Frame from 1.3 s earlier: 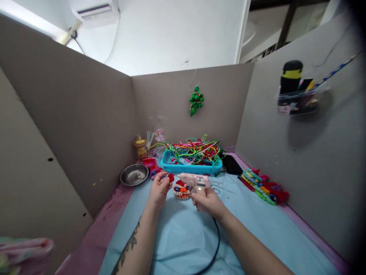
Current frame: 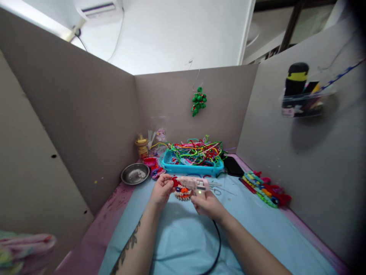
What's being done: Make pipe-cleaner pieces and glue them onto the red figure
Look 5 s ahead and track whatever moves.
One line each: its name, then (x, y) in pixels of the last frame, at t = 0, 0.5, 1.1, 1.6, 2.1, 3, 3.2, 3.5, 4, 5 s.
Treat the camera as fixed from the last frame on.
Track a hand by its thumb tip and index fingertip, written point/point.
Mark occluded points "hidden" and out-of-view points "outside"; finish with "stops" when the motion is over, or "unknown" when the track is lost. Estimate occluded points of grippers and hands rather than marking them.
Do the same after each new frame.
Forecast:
pink hot glue gun: (198, 186) (198, 186) (199, 182) (120, 190) (119, 204) stops
small red teardrop pipe-cleaner piece: (175, 181) (174, 181) (172, 180) (169, 176) (171, 177) (189, 190) stops
left hand: (173, 182)/(170, 178) (172, 180)/(169, 178) (171, 179)/(168, 174) (168, 176)/(165, 173) (171, 178)/(168, 175) (188, 190)/(186, 188) stops
right hand: (190, 197)/(190, 197) (190, 197)/(188, 195) (200, 185)/(191, 185) (111, 193)/(111, 192) (72, 251)/(69, 256) (192, 194)/(191, 188) (192, 195)/(191, 190) stops

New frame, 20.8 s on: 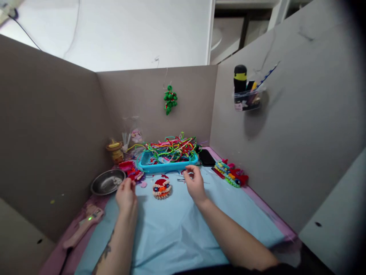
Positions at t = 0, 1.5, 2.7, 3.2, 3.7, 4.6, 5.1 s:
small red teardrop pipe-cleaner piece: (190, 174) (167, 188) (167, 187) (161, 188) (149, 205) stops
left hand: (132, 177)/(133, 178) (165, 189)/(162, 187) (163, 189)/(163, 191) (158, 186)/(158, 189) (148, 202)/(148, 206) (138, 184)/(139, 188) (143, 188)/(143, 193)
right hand: (186, 172)/(186, 168) (170, 191)/(166, 184) (169, 190)/(167, 185) (164, 196)/(167, 178) (170, 190)/(171, 175) (193, 165)/(194, 163) (187, 144)/(187, 142)

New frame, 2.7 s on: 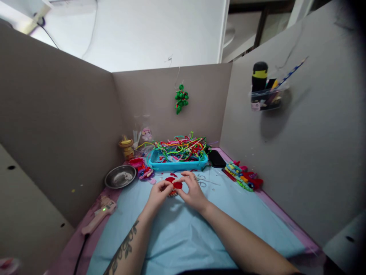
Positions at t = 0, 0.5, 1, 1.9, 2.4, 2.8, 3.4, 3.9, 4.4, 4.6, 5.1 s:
small red teardrop pipe-cleaner piece: (177, 185) (171, 185) (159, 201) stops
long red pipe cleaner: hidden hidden hidden hidden hidden (178, 139) (185, 119) (174, 121) (152, 173) (151, 176) (152, 178)
left hand: (174, 186)/(173, 188) (168, 183)/(169, 186) (158, 198)/(158, 201) (149, 180)/(150, 183) (153, 183)/(153, 189) (155, 184)/(154, 189) (153, 181)/(153, 186) (154, 178)/(155, 181) (163, 177)/(163, 181) (161, 180)/(162, 180) (167, 184)/(168, 184)
right hand: (179, 188)/(177, 182) (174, 194)/(177, 176) (180, 188)/(181, 173) (205, 164)/(206, 162) (198, 143)/(198, 141) (180, 141)/(180, 141) (184, 118)/(187, 119) (180, 116)/(183, 118) (174, 178)/(174, 180) (175, 180)/(176, 179) (170, 188)/(172, 187)

